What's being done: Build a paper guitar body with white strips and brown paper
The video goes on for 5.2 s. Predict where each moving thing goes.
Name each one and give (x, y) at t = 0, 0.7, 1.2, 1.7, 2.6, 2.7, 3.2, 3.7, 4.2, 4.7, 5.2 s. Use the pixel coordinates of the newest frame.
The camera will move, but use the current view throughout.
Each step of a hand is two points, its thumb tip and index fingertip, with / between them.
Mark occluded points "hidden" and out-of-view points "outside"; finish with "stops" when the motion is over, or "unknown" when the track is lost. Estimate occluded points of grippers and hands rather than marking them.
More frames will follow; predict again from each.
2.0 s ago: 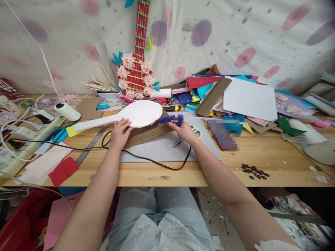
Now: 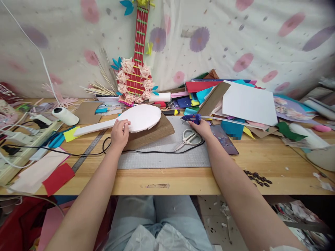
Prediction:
brown paper sheet: (151, 135) (152, 133) (154, 137) (151, 138) (153, 128) (152, 127) (151, 127) (150, 127) (152, 125) stops
left hand: (127, 123)/(131, 124) (149, 119)/(155, 114) (154, 125)/(157, 121) (155, 126)/(157, 122) (153, 137)/(151, 124) (149, 133)/(149, 126) (147, 133)/(149, 128) (146, 131)/(144, 129) (155, 131)/(150, 123) (154, 133)/(149, 124) (154, 134)/(148, 123)
right hand: (189, 121)/(193, 122) (165, 119)/(167, 126) (161, 127)/(163, 130) (158, 126)/(163, 128) (157, 121)/(156, 120) (158, 119)/(157, 119) (156, 127)/(158, 127) (156, 125)/(160, 127) (156, 124)/(160, 127) (187, 132)/(182, 132) (192, 137)/(186, 135)

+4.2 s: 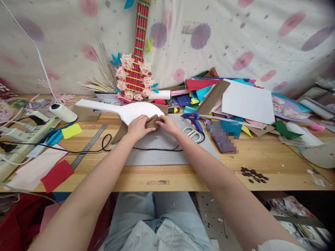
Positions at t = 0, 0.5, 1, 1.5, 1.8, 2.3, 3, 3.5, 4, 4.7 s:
brown paper sheet: (152, 123) (153, 123) (153, 124) (149, 118) (147, 116) (143, 124) (141, 121) (156, 126) (155, 127) (159, 123)
white-handled scissors: (188, 136) (188, 136) (185, 137) (161, 118) (139, 123) (89, 131) (88, 139) stops
left hand: (155, 128)/(150, 120) (154, 130)/(149, 121) (154, 132)/(148, 121) (148, 114)/(145, 111) (139, 107)/(141, 111) (97, 120)/(95, 120) (111, 116)/(109, 115) (153, 129)/(151, 125) (153, 129)/(147, 132) (156, 123)/(156, 120)
right hand: (156, 122)/(160, 124) (187, 130)/(182, 130) (192, 135)/(186, 133) (162, 125)/(165, 122) (142, 127)/(145, 122) (158, 121)/(160, 117) (154, 122)/(158, 121) (165, 126)/(168, 126) (167, 123)/(168, 121) (167, 125)/(165, 120)

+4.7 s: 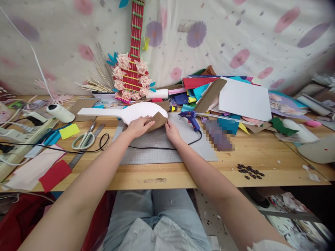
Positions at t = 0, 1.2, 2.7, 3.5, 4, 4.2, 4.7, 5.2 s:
white paper guitar body: (143, 112) (142, 115) (145, 115) (149, 112) (145, 114) (144, 114) (148, 120) (149, 123)
brown paper sheet: (156, 122) (157, 125) (150, 130) (155, 125) (146, 123) (146, 123) (147, 133) (142, 140)
left hand: (153, 122)/(153, 119) (151, 138)/(153, 122) (140, 127)/(148, 127) (151, 124)/(152, 121) (131, 124)/(129, 116) (131, 124)/(130, 117) (130, 129)/(130, 128) (124, 129)/(128, 130)
right hand: (165, 124)/(163, 119) (168, 120)/(170, 116) (156, 125)/(159, 126) (162, 129)/(156, 119) (165, 127)/(160, 118) (165, 128)/(161, 119) (165, 134)/(161, 127) (158, 138)/(155, 137)

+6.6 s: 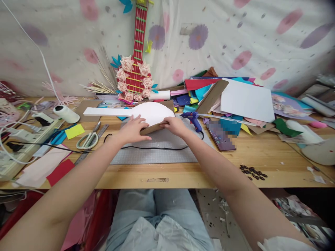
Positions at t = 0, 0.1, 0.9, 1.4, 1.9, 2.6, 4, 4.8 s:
brown paper sheet: (154, 128) (157, 127) (161, 125) (160, 126) (164, 125) (165, 126) (156, 137) (156, 137)
blue hot glue gun: (193, 119) (193, 119) (193, 119) (193, 119) (193, 119) (193, 116) (186, 123) (187, 122)
left hand: (151, 139)/(150, 128) (158, 133)/(156, 126) (155, 127)/(153, 126) (154, 127)/(152, 126) (154, 129)/(152, 129) (157, 128)/(156, 126) (128, 130)/(122, 124) (127, 129)/(123, 126)
right hand: (161, 125)/(164, 127) (161, 125)/(162, 126) (165, 126)/(165, 126) (161, 128)/(164, 126) (179, 126)/(179, 121) (192, 120)/(194, 120) (181, 127)/(184, 130) (181, 126)/(185, 130)

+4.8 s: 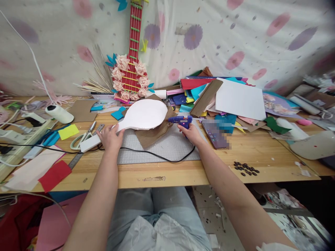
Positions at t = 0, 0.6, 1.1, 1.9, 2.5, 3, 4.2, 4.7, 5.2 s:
brown paper sheet: (152, 136) (152, 136) (152, 136) (152, 136) (152, 136) (152, 136) (152, 136) (155, 122) (154, 121)
blue hot glue gun: (183, 121) (180, 122) (178, 123) (173, 124) (168, 126) (179, 119) (186, 118) stops
left hand: (123, 129)/(119, 126) (122, 129)/(119, 125) (122, 129)/(119, 126) (123, 129)/(119, 126) (123, 129)/(119, 125) (123, 129)/(119, 126) (134, 122)/(139, 115) (156, 130)/(155, 117) (152, 126)/(154, 119)
right hand: (177, 125)/(181, 128) (175, 127)/(180, 130) (172, 129)/(176, 130) (167, 130)/(171, 131) (164, 131)/(166, 129) (172, 124)/(174, 127) (184, 124)/(191, 120) (160, 117)/(161, 117) (156, 118)/(156, 117)

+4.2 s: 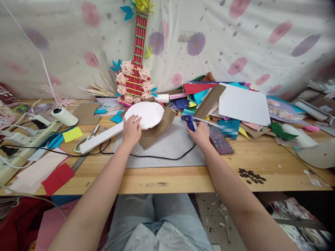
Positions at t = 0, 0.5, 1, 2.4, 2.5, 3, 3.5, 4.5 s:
left hand: (138, 125)/(142, 118) (159, 134)/(158, 121) (155, 129)/(158, 122) (157, 130)/(154, 127) (157, 130)/(154, 127) (157, 130)/(155, 126) (157, 132)/(155, 127) (148, 129)/(147, 128)
right hand: (188, 128)/(194, 124) (163, 121)/(164, 121) (159, 122)/(160, 121) (159, 125)/(158, 124) (159, 127)/(158, 125) (161, 129)/(162, 125) (160, 131)/(161, 126) (156, 130)/(158, 126)

